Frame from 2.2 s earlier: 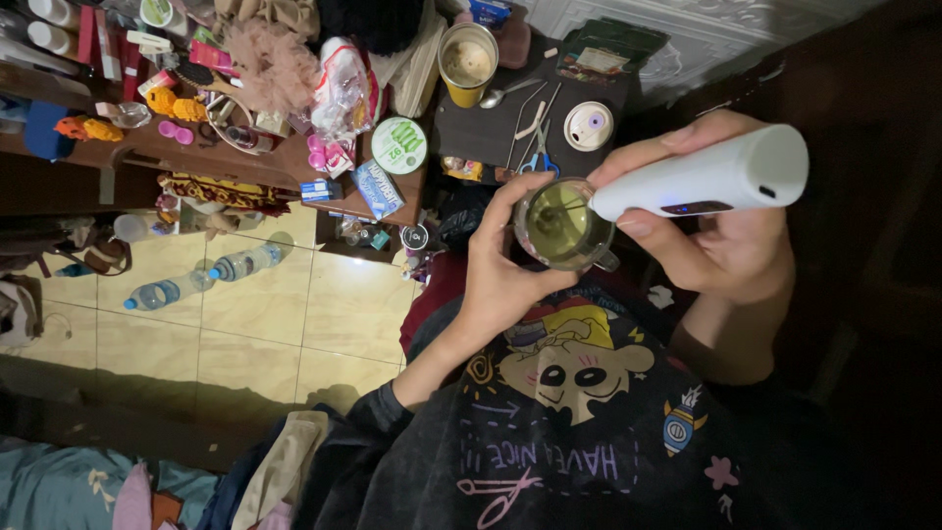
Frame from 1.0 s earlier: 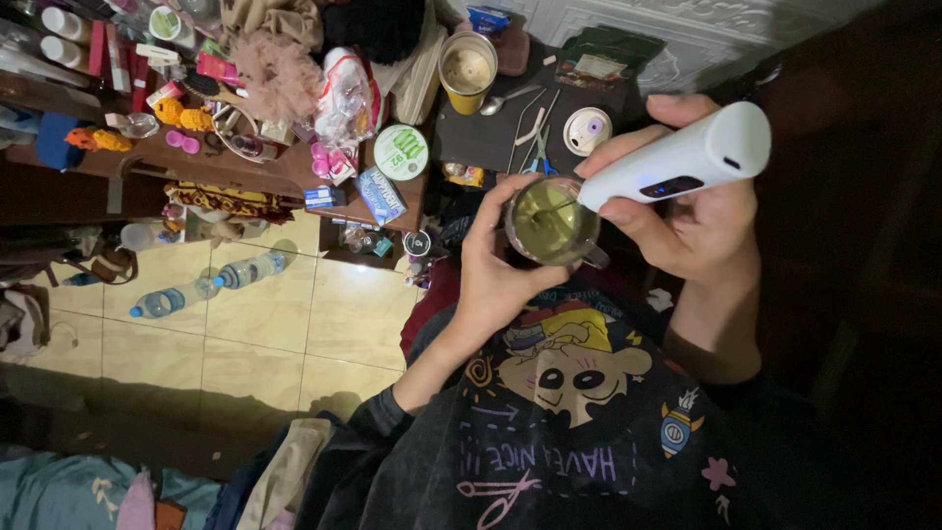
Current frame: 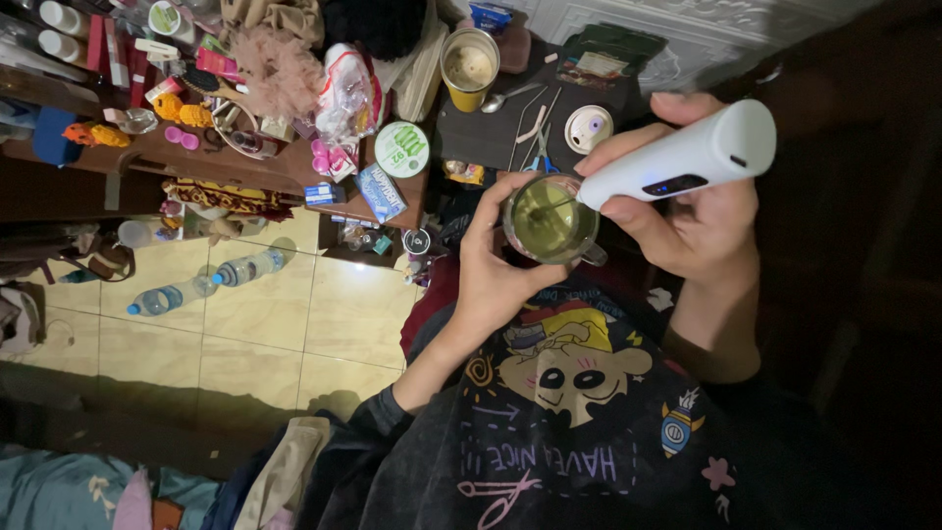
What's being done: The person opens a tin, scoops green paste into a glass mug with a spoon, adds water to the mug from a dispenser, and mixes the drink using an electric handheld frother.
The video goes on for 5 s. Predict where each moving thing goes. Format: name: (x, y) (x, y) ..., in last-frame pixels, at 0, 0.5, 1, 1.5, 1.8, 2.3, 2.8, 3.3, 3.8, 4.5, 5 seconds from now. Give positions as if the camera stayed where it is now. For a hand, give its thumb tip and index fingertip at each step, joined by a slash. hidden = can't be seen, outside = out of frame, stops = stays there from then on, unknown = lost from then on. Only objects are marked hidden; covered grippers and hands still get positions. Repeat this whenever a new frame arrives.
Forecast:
glass mug with green drink: (551, 221) (546, 219) (529, 215) (533, 221) (534, 220) (538, 224) stops
white electric handheld frother: (674, 160) (643, 151) (622, 154) (626, 152) (632, 155) (634, 155) (640, 156) (642, 157) stops
left hand: (573, 259)/(533, 177) (572, 259)/(526, 177) (559, 252)/(504, 177) (562, 258)/(510, 180) (561, 258)/(510, 179) (565, 262)/(517, 182) stops
right hand: (604, 203)/(662, 98) (579, 199)/(599, 116) (565, 198)/(581, 125) (569, 194)/(585, 127) (573, 194)/(589, 128) (576, 193)/(593, 128) (580, 195)/(594, 129) (580, 199)/(593, 131) (579, 199)/(596, 131) stops

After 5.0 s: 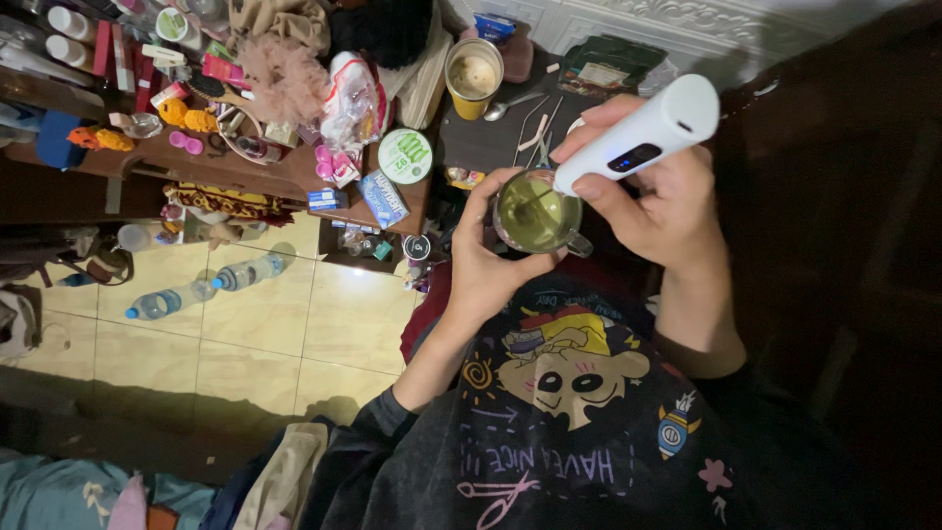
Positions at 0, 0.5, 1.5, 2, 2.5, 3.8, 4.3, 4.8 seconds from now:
white electric handheld frother: (634, 138) (619, 149) (631, 154) (634, 155) (622, 170) (635, 158) stops
right hand: (577, 177)/(592, 116) (566, 191)/(576, 132) (572, 196)/(584, 138) (573, 196)/(589, 134) (567, 213)/(577, 152) (576, 197)/(593, 136) (573, 195)/(588, 134) (574, 193)/(593, 125)

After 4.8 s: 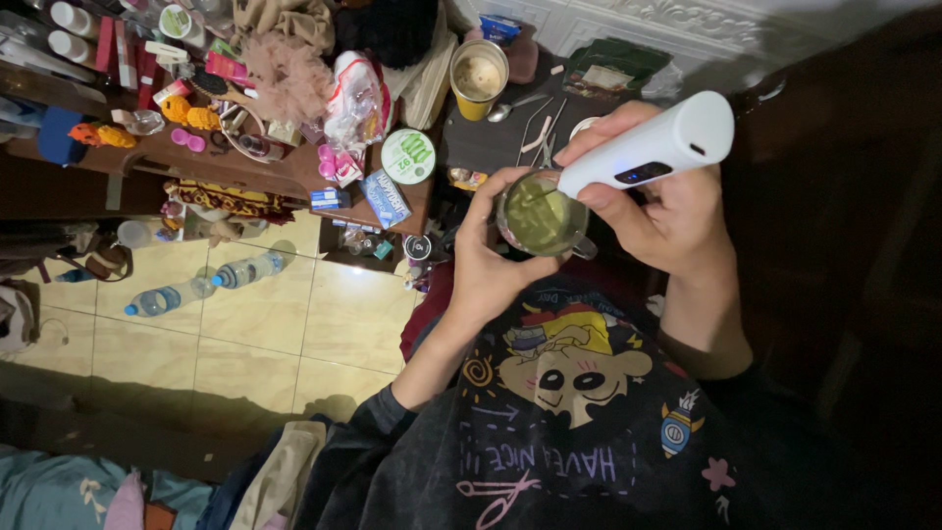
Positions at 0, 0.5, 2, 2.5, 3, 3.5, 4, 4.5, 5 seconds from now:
white electric handheld frother: (643, 152) (646, 155) (629, 164) (628, 170) (637, 164) (634, 170) (635, 172) (630, 176) (645, 160)
right hand: (581, 191)/(601, 122) (583, 193)/(604, 125) (567, 208)/(576, 153) (566, 211)/(575, 155) (573, 205)/(586, 145) (573, 212)/(587, 149) (572, 213)/(583, 155) (574, 217)/(582, 157) (579, 201)/(593, 144)

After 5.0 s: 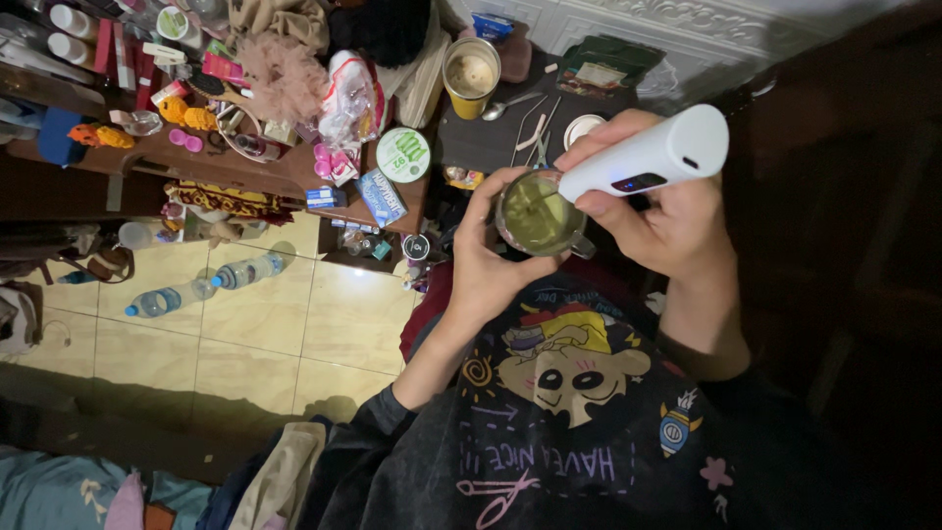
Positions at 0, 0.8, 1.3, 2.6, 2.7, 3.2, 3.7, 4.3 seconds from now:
white electric handheld frother: (642, 159) (640, 166) (635, 171) (637, 178) (637, 178) (640, 180) (647, 184) (651, 178)
right hand: (576, 200)/(590, 143) (573, 204)/(590, 147) (572, 214)/(589, 150) (581, 219)/(593, 155) (578, 221)/(590, 154) (579, 221)/(588, 157) (580, 220)/(593, 160) (586, 212)/(603, 149)

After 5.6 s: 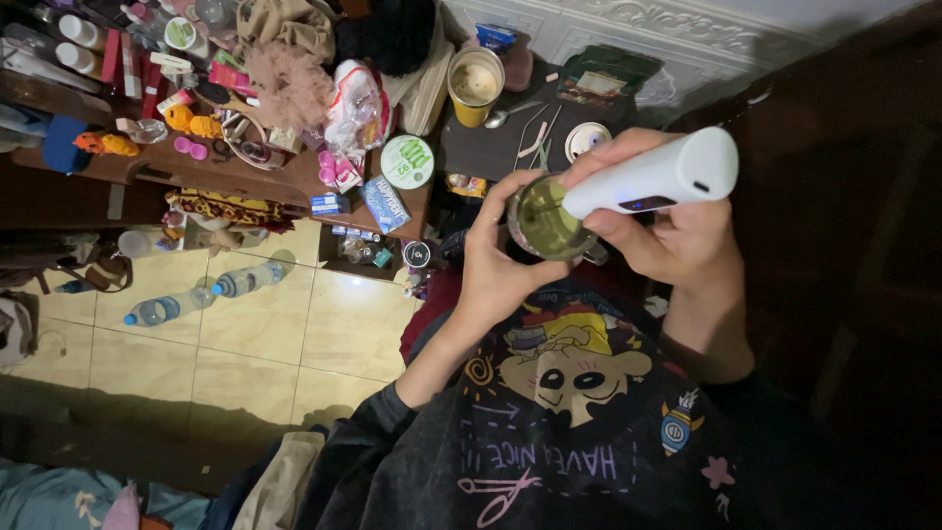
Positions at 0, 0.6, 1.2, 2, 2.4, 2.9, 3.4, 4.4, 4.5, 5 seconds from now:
white electric handheld frother: (649, 178) (656, 182) (670, 179) (661, 189) (646, 197) (654, 183) (660, 179) (669, 189) (671, 191) (684, 197)
right hand: (587, 217)/(599, 156) (590, 217)/(607, 164) (602, 211)/(630, 152) (597, 220)/(625, 159) (583, 233)/(603, 171) (590, 219)/(601, 170) (595, 213)/(618, 157) (605, 224)/(623, 163) (605, 226)/(623, 168) (618, 230)/(641, 167)

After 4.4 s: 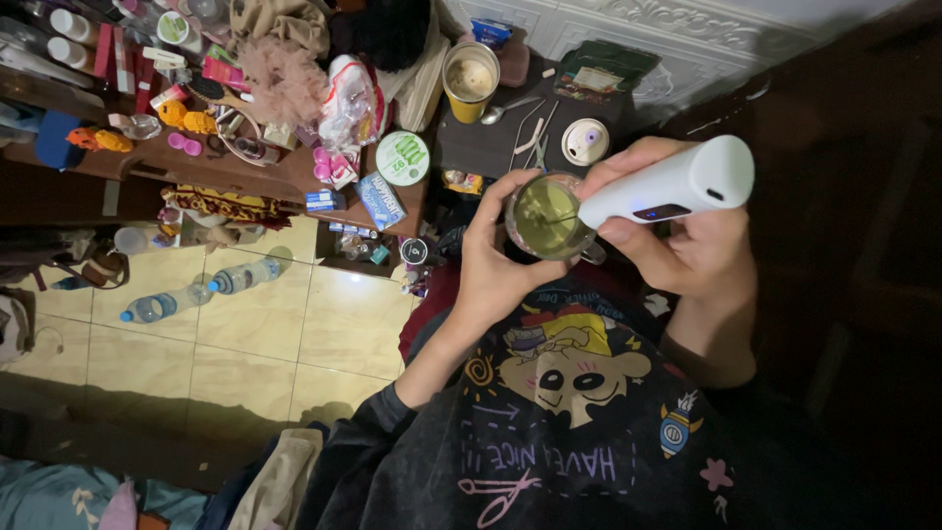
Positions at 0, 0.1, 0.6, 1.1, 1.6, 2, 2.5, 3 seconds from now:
white electric handheld frother: (664, 185) (666, 187) (679, 193) (642, 195) (655, 176) (657, 178) (653, 178) (679, 179)
right hand: (601, 221)/(618, 160) (601, 223)/(618, 164) (614, 227)/(635, 164) (580, 232)/(598, 177) (591, 210)/(612, 156) (589, 214)/(603, 167) (588, 216)/(603, 161) (610, 214)/(637, 156)

